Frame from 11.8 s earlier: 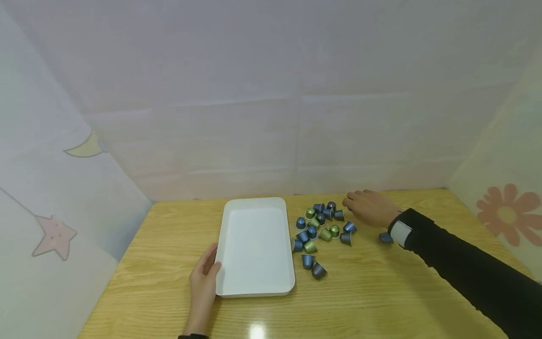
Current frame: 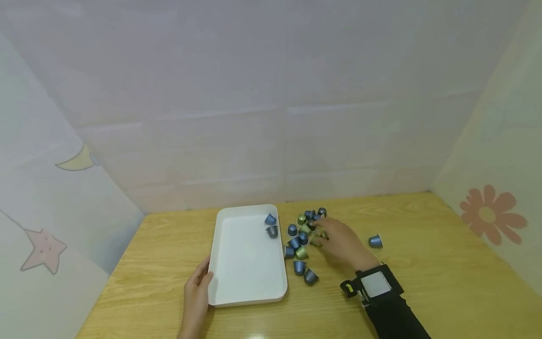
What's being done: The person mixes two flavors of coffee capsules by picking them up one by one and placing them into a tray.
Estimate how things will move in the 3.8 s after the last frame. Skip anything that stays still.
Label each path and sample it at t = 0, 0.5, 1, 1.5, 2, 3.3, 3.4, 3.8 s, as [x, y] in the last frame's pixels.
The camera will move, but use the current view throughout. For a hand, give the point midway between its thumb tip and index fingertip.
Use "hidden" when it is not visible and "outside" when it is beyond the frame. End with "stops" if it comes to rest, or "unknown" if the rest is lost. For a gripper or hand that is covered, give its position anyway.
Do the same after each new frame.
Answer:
blue coffee capsule: hidden hidden [344, 232] [344, 233] [345, 235] [325, 227] [320, 230] hidden

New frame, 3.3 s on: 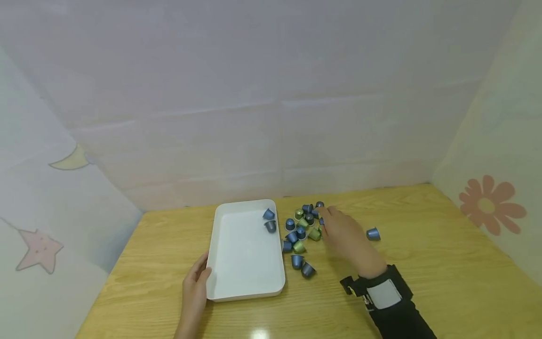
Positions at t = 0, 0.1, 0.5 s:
right hand: [324, 220] [319, 223] [296, 244]

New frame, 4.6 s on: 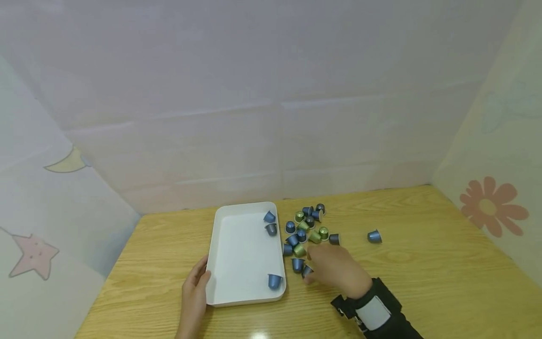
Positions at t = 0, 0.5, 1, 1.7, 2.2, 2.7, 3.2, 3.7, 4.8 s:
dark blue-gray coffee capsule: [307, 271] [305, 270] [311, 266] [289, 257] [281, 264] [267, 281] [263, 289] [263, 291] [257, 293]
right hand: [313, 278] [313, 282] [321, 274] [293, 260] [286, 267] [272, 286] [267, 295] [267, 295] [286, 271]

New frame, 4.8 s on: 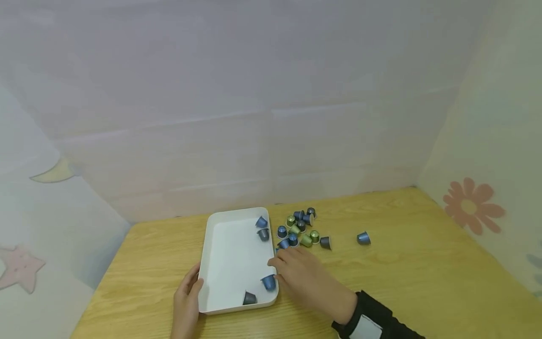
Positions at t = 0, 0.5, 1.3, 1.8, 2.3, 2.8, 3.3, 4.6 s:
right hand: [278, 274] [316, 257] [362, 234] [369, 238] [368, 241] [368, 242] [365, 240] [309, 248]

